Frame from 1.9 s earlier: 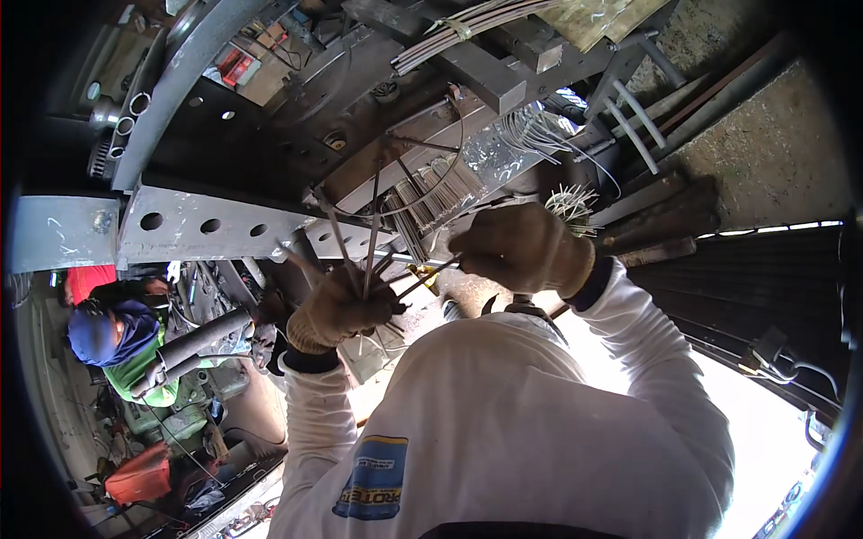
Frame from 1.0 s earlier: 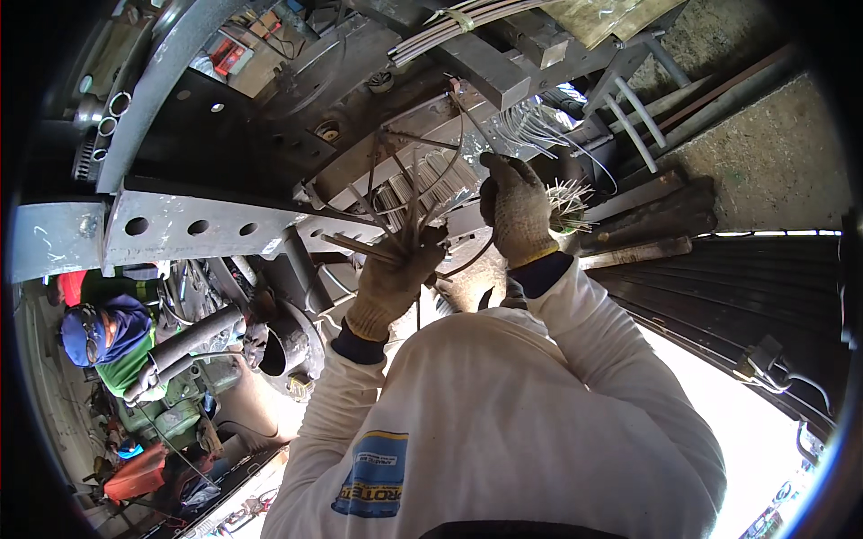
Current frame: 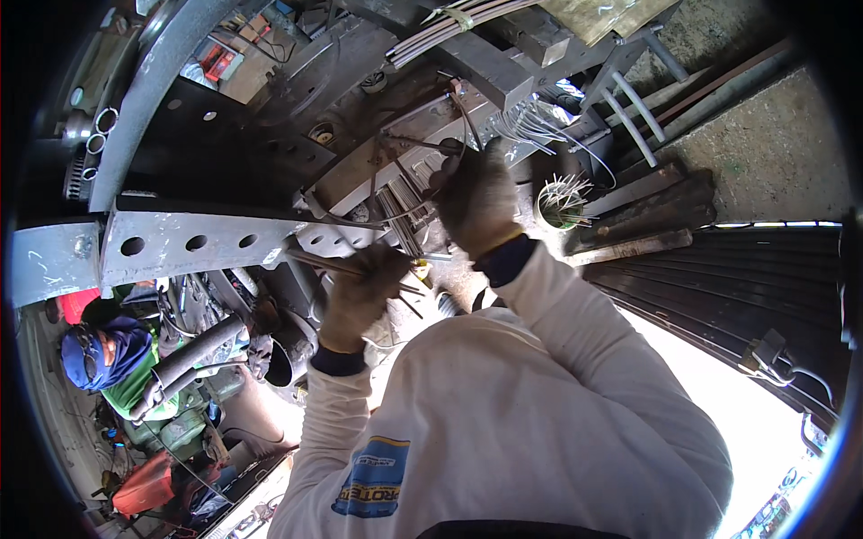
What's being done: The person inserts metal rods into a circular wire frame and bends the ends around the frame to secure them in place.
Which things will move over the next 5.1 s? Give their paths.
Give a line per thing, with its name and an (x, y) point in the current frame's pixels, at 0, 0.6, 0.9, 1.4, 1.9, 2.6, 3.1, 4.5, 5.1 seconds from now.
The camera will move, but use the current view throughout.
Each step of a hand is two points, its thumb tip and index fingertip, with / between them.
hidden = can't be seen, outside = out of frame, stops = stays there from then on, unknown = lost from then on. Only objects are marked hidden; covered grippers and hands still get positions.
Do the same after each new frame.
bunch of straight metal rods: (361, 271) (385, 257) (363, 252) (395, 240) (385, 236) (362, 230) (382, 243) (324, 288) (333, 279)
thin bendable metal rod: (477, 164) (482, 174) (469, 160) (470, 154) (469, 154) (461, 149) (461, 137) (395, 165) (491, 20)
left hand: (403, 260)/(402, 272) (422, 258)/(423, 263) (398, 249)/(393, 251) (422, 240)/(413, 243) (416, 241)/(406, 239) (389, 228)/(371, 225) (410, 228)/(396, 221) (318, 262)/(344, 246) (338, 257)/(360, 248)
right hand: (494, 136)/(447, 147) (500, 120)/(442, 138) (500, 131)/(448, 140) (491, 115)/(438, 136) (486, 152)/(439, 141) (456, 160)/(434, 146) (463, 156)/(434, 149) (446, 192)/(439, 192) (510, 16)/outside

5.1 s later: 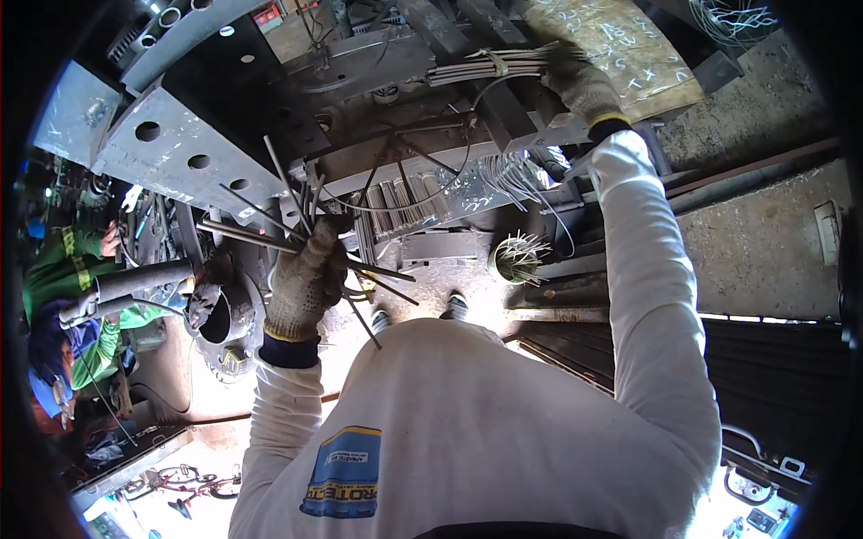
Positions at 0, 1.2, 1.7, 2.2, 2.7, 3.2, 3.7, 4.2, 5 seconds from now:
bunch of straight metal rods: (310, 245) (366, 218) (375, 215) (314, 221) (306, 217) (306, 215) (306, 205) (308, 202) (303, 207)
thin bendable metal rod: hidden hidden (408, 258) (407, 282) (519, 211) (508, 209) (495, 208) (447, 206) (456, 190)
left hand: (325, 224)/(342, 227) (396, 205)/(410, 217) (390, 207)/(408, 220) (313, 194)/(333, 204) (325, 195)/(332, 214) (321, 191)/(324, 208) (323, 190)/(329, 201) (326, 184)/(329, 195) (326, 197)/(329, 205)
right hand: (536, 78)/(544, 63) (407, 282)/(410, 255) (423, 270)/(420, 261) (481, 325)/(468, 319) (520, 242)/(514, 219) (516, 247)/(510, 226) (497, 257)/(490, 224) (427, 226)/(428, 212) (460, 193)/(447, 187)

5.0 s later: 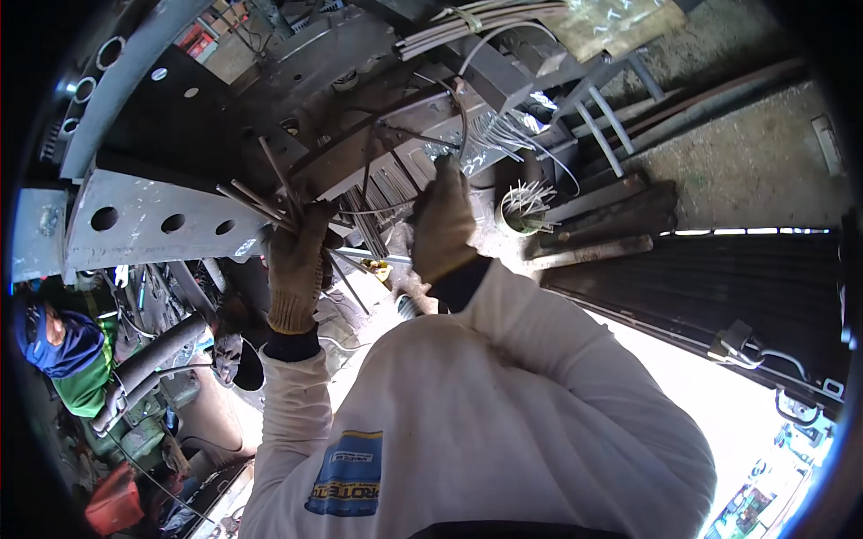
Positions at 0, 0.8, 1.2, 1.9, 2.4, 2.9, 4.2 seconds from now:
bunch of straight metal rods: (299, 226) (305, 247) (303, 232) (311, 241) (360, 253) (373, 273) (323, 247)
thin bendable metal rod: (458, 162) (464, 147) (459, 154) (466, 137) (470, 166) (440, 161) (515, 181)
left hand: (322, 208)/(327, 215) (326, 233)/(332, 230) (326, 222)/(336, 224) (336, 230)/(345, 230) (396, 243)/(397, 244) (419, 275)/(408, 264) (357, 223)/(359, 219)
right hand: (464, 165)/(447, 161) (460, 156)/(442, 161) (453, 170)/(437, 160) (464, 142)/(441, 148) (458, 181)/(447, 178) (411, 208)/(395, 203) (511, 165)/(495, 173)

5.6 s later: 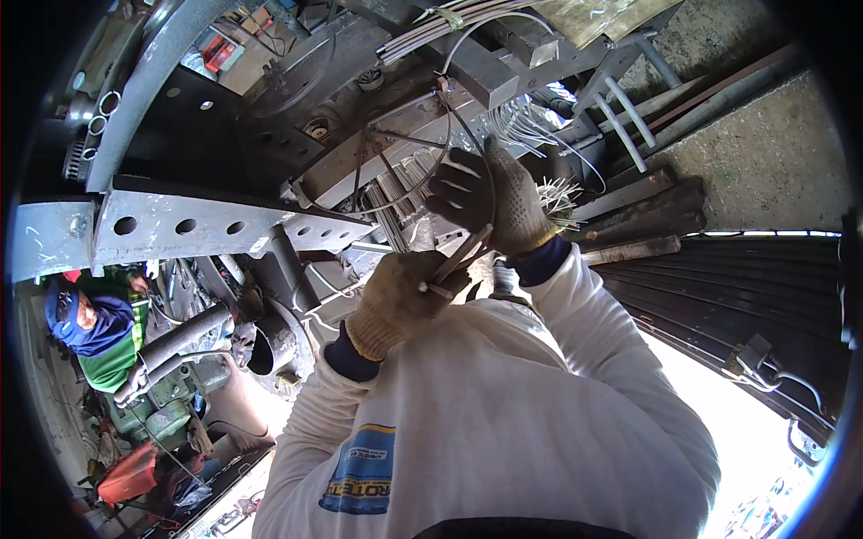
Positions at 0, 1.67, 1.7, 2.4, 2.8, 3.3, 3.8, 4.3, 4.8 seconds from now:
bunch of straight metal rods: (438, 274) (399, 242) (405, 239) (364, 236) (386, 246) (363, 230) (321, 261) (337, 270) (361, 265)
thin bendable metal rod: (492, 189) (458, 146) (462, 143) (454, 152) (452, 149) (449, 147) (461, 162) (494, 23) (488, 24)
left hand: (460, 283)/(451, 277) (407, 240)/(402, 232) (414, 236)/(408, 230) (386, 220)/(373, 207) (396, 235)/(381, 216) (389, 220)/(366, 215) (363, 254)/(359, 258) (373, 262)/(370, 262) (392, 261)/(394, 265)
right hand: (492, 142)/(452, 156) (477, 123)/(432, 140) (476, 120)/(433, 136) (452, 174)/(420, 166) (458, 159)/(427, 156) (444, 157)/(423, 160) (494, 172)/(492, 156) (527, 30)/(515, 12) (523, 25)/outside

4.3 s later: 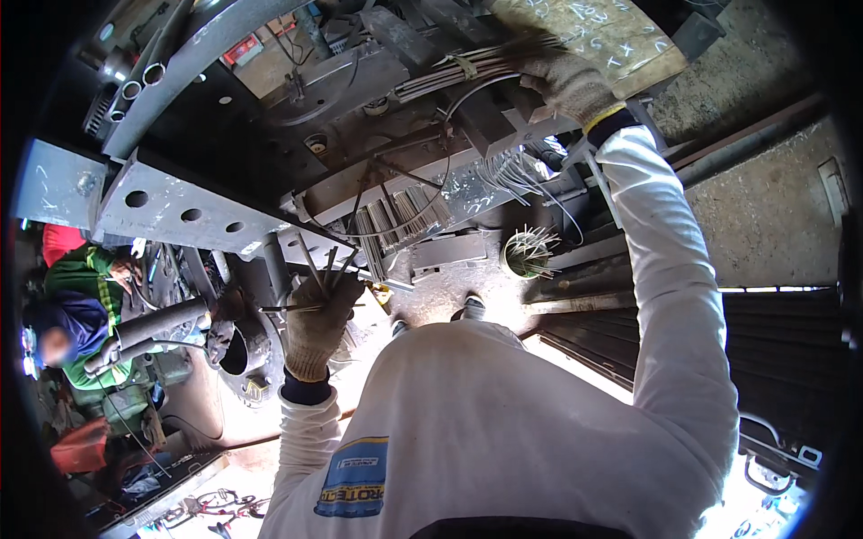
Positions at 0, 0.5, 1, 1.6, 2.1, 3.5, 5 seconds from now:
bunch of straight metal rods: (324, 286) (346, 285) (344, 233) (346, 227) (305, 244) (304, 214) (296, 215)
thin bendable metal rod: hidden hidden hidden (388, 265) (501, 226) (437, 219) (450, 196)
left hand: (358, 284)/(355, 283) (376, 285)/(377, 289) (361, 227)/(381, 234) (353, 216)/(376, 223) (307, 219)/(321, 230) (320, 207)/(322, 196) (317, 203)/(317, 203)
right hand: (530, 87)/(523, 68) (527, 82)/(529, 48) (412, 299)/(409, 260) (427, 293)/(422, 277) (511, 269)/(504, 259) (418, 232)/(421, 219) (441, 197)/(428, 192)

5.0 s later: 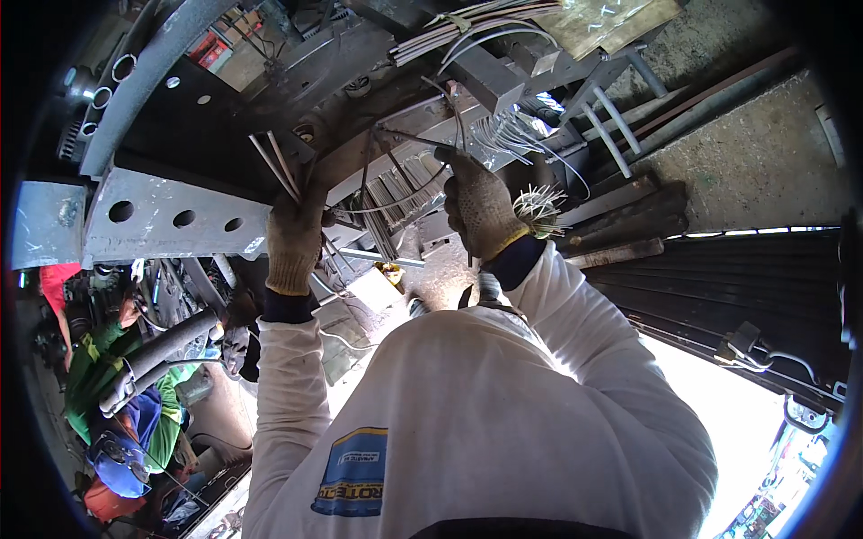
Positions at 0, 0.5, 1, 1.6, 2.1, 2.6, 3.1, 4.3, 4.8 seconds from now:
bunch of straight metal rods: (299, 202) (300, 206) (299, 205) (304, 211) (338, 241) (372, 258) (357, 253) (448, 267) (442, 271)
thin bendable metal rod: (462, 159) (461, 148) (460, 149) (463, 146) (456, 169) (460, 180) (448, 245) (496, 180) (493, 182)
left hand: (321, 186)/(319, 187) (325, 189)/(322, 197) (322, 186)/(321, 198) (327, 190)/(321, 201) (363, 230)/(363, 220) (418, 264)/(413, 244) (408, 266)/(407, 257) (477, 275)/(468, 267) (465, 273)/(454, 281)
right hand: (454, 160)/(439, 157) (465, 148)/(440, 158) (455, 161)/(444, 165) (459, 151)/(425, 157) (444, 185)/(429, 188) (433, 208)/(415, 206) (488, 241)/(477, 210) (491, 181)/(474, 164) (479, 173)/(464, 164)

